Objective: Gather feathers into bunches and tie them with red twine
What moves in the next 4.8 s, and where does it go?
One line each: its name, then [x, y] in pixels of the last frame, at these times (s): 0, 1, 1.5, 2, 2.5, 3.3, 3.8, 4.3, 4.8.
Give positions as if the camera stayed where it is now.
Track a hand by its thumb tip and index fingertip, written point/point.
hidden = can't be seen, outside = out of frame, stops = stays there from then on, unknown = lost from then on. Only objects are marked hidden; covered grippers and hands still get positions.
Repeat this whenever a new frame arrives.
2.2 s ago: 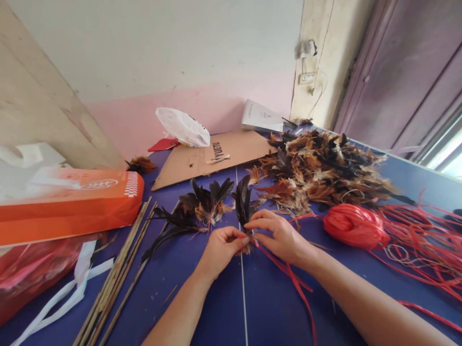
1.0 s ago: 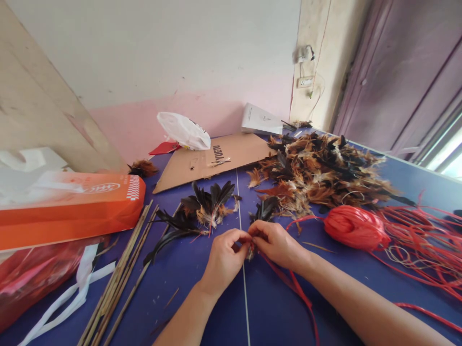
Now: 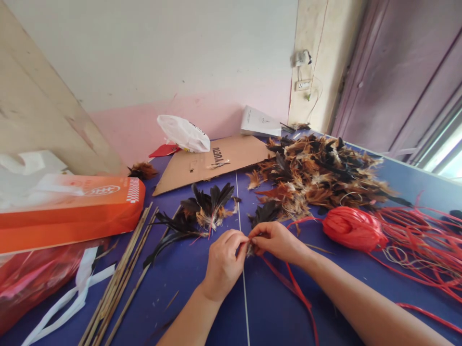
black feather bunch: [264, 216] [269, 213] [265, 214] [256, 208] [252, 207] [190, 203] [180, 209] [176, 211] [176, 211]
small brown feather bunch: hidden hidden hidden hidden hidden [263, 242] [263, 242] [267, 239] [250, 214]
left hand: [245, 242]/[251, 244] [241, 235]/[243, 243] [242, 233]/[244, 243] [252, 243]/[249, 241] [253, 244]/[245, 235] [202, 222]/[197, 224] [207, 224]/[207, 224] [264, 250]/[264, 252] [253, 225]/[252, 228]
right hand: [253, 240]/[249, 240] [258, 237]/[261, 242] [259, 237]/[258, 245] [255, 237]/[256, 241] [250, 236]/[252, 239] [281, 203]/[281, 207] [290, 219]/[283, 219] [302, 227]/[301, 232] [304, 232]/[301, 234]

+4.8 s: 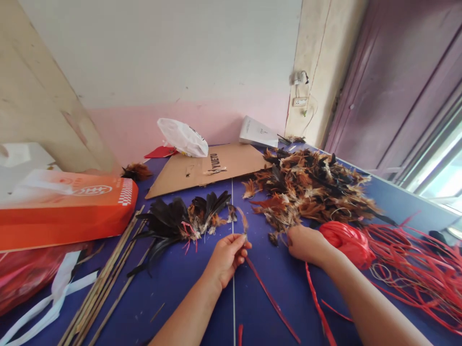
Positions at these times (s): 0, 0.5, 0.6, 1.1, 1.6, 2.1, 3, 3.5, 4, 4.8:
small brown feather bunch: [244, 224] [254, 231] [252, 230] [252, 229] [255, 232] [251, 229] [238, 221] [239, 222] [238, 223] [241, 228]
left hand: [247, 236]/[245, 239] [253, 244]/[255, 243] [252, 243]/[255, 242] [253, 244]/[253, 244] [252, 241]/[255, 243] [255, 244]/[255, 248] [245, 236]/[244, 238] [246, 236]/[243, 239] [244, 236]/[244, 238] [251, 247]/[251, 248]
right hand: [296, 245]/[293, 247] [256, 234]/[258, 240] [254, 235]/[257, 240] [253, 235]/[255, 240] [252, 234]/[257, 241] [250, 237]/[251, 242] [277, 216]/[277, 211] [272, 219]/[273, 220] [259, 235]/[256, 239] [250, 237]/[247, 239]

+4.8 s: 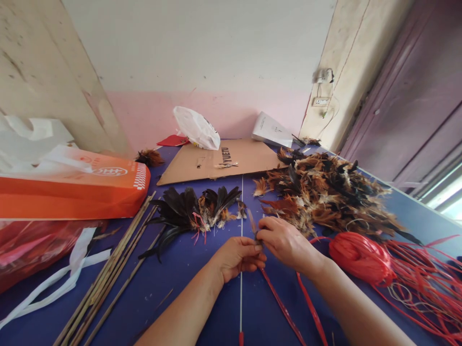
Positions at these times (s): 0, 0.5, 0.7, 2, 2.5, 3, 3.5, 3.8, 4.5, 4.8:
small brown feather bunch: [253, 226] [246, 218] [249, 219] [242, 216] [247, 215] [274, 242] [255, 224] [262, 227] [247, 218] [252, 223]
left hand: [263, 246]/[262, 248] [253, 233]/[254, 234] [257, 236]/[258, 238] [248, 229]/[247, 229] [252, 229]/[251, 229] [265, 248]/[269, 248] [260, 238]/[258, 241] [263, 244]/[261, 248] [255, 234]/[256, 235] [257, 239]/[259, 239]
right hand: [263, 237]/[259, 239] [255, 241]/[253, 231] [257, 240]/[256, 231] [284, 223]/[285, 223] [280, 225]/[280, 228] [276, 246]/[275, 249] [275, 243]/[277, 245] [275, 250]/[276, 252] [258, 229]/[260, 234] [262, 234]/[265, 238]

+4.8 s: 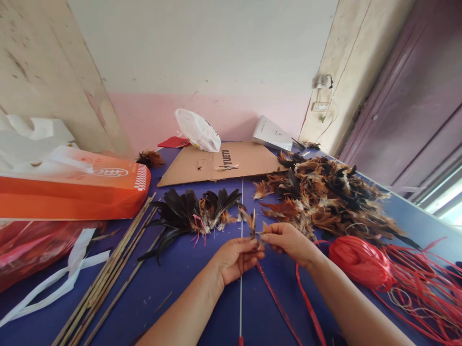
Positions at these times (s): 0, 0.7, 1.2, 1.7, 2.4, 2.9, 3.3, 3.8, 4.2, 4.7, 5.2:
small brown feather bunch: [252, 226] [253, 224] [243, 220] [251, 224] [253, 223] [242, 218] [241, 219] [246, 220] [253, 223] [249, 220] [254, 222]
left hand: [258, 242]/[259, 242] [257, 241]/[255, 241] [248, 231]/[247, 233] [256, 238]/[258, 236] [259, 241]/[259, 241] [250, 234]/[250, 233] [248, 232]/[247, 232] [254, 237]/[255, 236] [257, 239]/[257, 239] [252, 235]/[252, 233] [259, 241]/[259, 241]
right hand: [262, 237]/[265, 241] [271, 223]/[272, 227] [285, 229]/[287, 233] [261, 229]/[263, 236] [259, 232]/[261, 236] [283, 212]/[281, 213] [276, 213]/[276, 214] [262, 226]/[268, 231] [256, 228]/[260, 235] [260, 229]/[262, 236] [257, 232]/[257, 237]

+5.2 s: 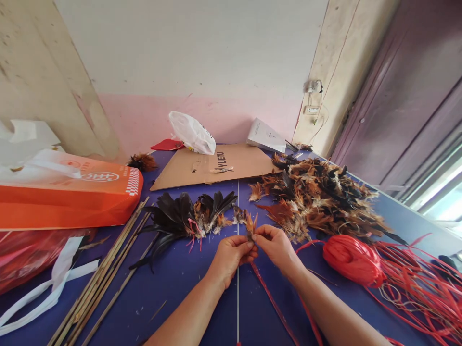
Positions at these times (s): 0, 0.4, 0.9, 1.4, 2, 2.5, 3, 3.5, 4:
small brown feather bunch: [250, 225] [241, 221] [240, 221] [241, 221] [245, 225] stops
left hand: [255, 243]/[255, 243] [248, 237]/[249, 237] [247, 236]/[247, 236] [247, 237]/[247, 237] [249, 238]/[250, 237] [250, 239]/[251, 238] [252, 240]/[251, 240] [254, 240]/[253, 240] [251, 239]/[251, 238]
right hand: [253, 234]/[254, 239] [288, 220]/[286, 222] [290, 230]/[288, 232] [274, 225]/[276, 224] [255, 233]/[259, 235] [252, 239]/[253, 238] [253, 240]/[255, 240] [255, 233]/[254, 238] [256, 236]/[258, 238]

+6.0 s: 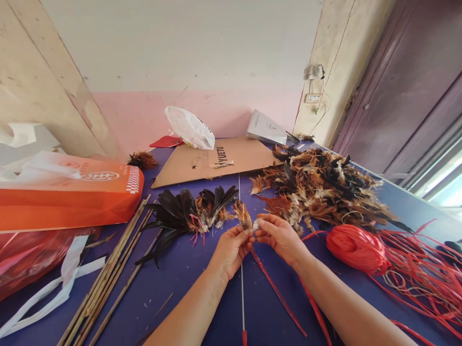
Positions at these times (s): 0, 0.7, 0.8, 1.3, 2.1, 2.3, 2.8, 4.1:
small brown feather bunch: [244, 217] [247, 218] [248, 218] [250, 221] [240, 217] [240, 218] [248, 217] [254, 229]
left hand: [252, 230]/[249, 230] [254, 232]/[255, 233] [255, 234]/[255, 235] [258, 238]/[258, 237] [247, 231]/[246, 229] [248, 232]/[247, 231] [253, 233]/[250, 232] [259, 246]/[256, 244]
right hand: [260, 222]/[259, 218] [256, 231]/[256, 231] [256, 230]/[258, 230] [256, 229]/[261, 233] [257, 234]/[255, 229] [255, 235]/[257, 237] [269, 248]/[267, 252] [269, 242]/[264, 241]

